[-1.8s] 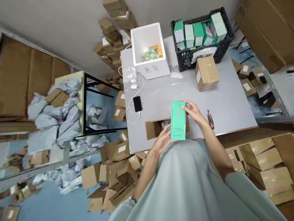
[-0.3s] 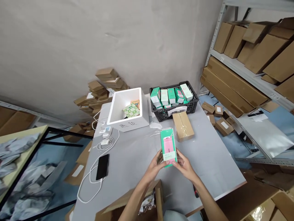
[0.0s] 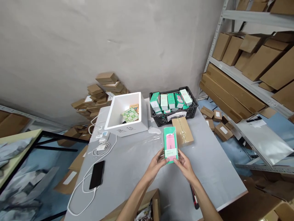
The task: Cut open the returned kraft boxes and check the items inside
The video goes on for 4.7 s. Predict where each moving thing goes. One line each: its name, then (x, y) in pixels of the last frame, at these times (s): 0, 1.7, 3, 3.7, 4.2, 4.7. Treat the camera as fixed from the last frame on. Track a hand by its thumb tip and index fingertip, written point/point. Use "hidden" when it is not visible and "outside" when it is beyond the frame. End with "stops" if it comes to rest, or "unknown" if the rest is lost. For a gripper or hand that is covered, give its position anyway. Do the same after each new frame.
green and pink product box: (170, 144) (165, 95) (165, 95) (165, 95) (165, 95) hidden
left hand: (169, 158)/(168, 146) outside unknown
right hand: (174, 159)/(174, 146) (159, 220)/(159, 214) outside outside (180, 209)/(177, 207) outside

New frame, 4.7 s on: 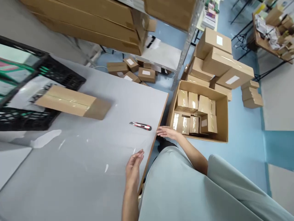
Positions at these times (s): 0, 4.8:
left hand: (141, 155)/(139, 156) (194, 127)/(193, 126)
right hand: (159, 128)/(158, 129) (202, 125)/(201, 126)

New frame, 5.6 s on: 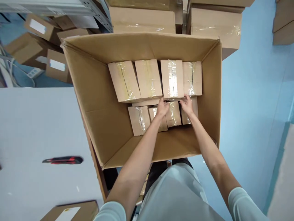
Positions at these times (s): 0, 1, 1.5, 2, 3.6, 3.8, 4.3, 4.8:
taped kraft box: (71, 213) (71, 213) outside outside outside stops
taped kraft box: (172, 79) hidden outside outside hidden outside stops
taped kraft box: (192, 78) (192, 78) (192, 78) (192, 78) (173, 97) (106, 140) outside outside
left hand: (168, 103)/(165, 96) outside outside outside (175, 132)/(176, 124) (119, 202)/(129, 169) outside outside
right hand: (179, 99)/(182, 94) outside outside outside unknown

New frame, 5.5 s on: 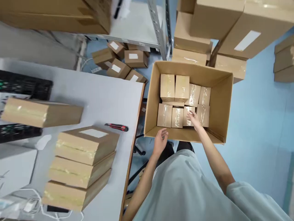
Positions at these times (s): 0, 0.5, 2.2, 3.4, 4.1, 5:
taped kraft box: (73, 193) (73, 193) (73, 193) (73, 193) (68, 197) (20, 204)
taped kraft box: (78, 170) (78, 170) (78, 170) (78, 170) (74, 173) (25, 178)
taped kraft box: (85, 145) (85, 145) (85, 145) (85, 145) (80, 150) (25, 152)
taped kraft box: (182, 88) (181, 87) (114, 146) outside outside outside
left hand: (167, 133)/(166, 129) (177, 106)/(175, 98) (74, 214)/(82, 194) outside outside unknown
right hand: (187, 113)/(188, 110) (179, 101)/(185, 96) (124, 179)/(139, 146) outside (96, 151)/(100, 135) unknown

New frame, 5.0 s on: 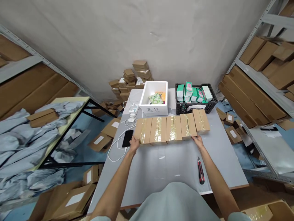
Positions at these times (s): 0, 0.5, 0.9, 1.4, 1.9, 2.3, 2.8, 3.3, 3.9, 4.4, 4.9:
taped kraft box: (201, 121) (201, 120) (206, 126) (212, 133) (194, 170) (164, 178) (166, 179) (164, 182) (164, 180) (165, 177) (151, 169)
taped kraft box: (157, 139) (159, 129) stops
taped kraft box: (174, 138) (174, 128) stops
taped kraft box: (189, 135) (188, 124) stops
taped kraft box: (141, 138) (143, 128) (144, 130) stops

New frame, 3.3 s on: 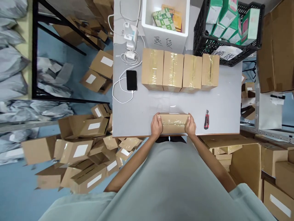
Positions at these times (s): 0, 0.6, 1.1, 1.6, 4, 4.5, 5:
taped kraft box: (174, 124) (177, 124) (175, 127) (156, 119) (164, 124) (187, 128) (184, 124)
left hand: (159, 116)/(160, 113) (159, 115)/(159, 112) (163, 115)/(159, 111) (148, 108)/(144, 103) (153, 113)/(152, 112) (176, 121)/(172, 114) (164, 125)/(166, 122)
right hand: (189, 118)/(188, 113) (189, 117)/(187, 113) (189, 116)/(187, 112) (174, 109)/(172, 106) (178, 113)/(177, 110) (206, 115)/(197, 119) (198, 124)/(195, 123)

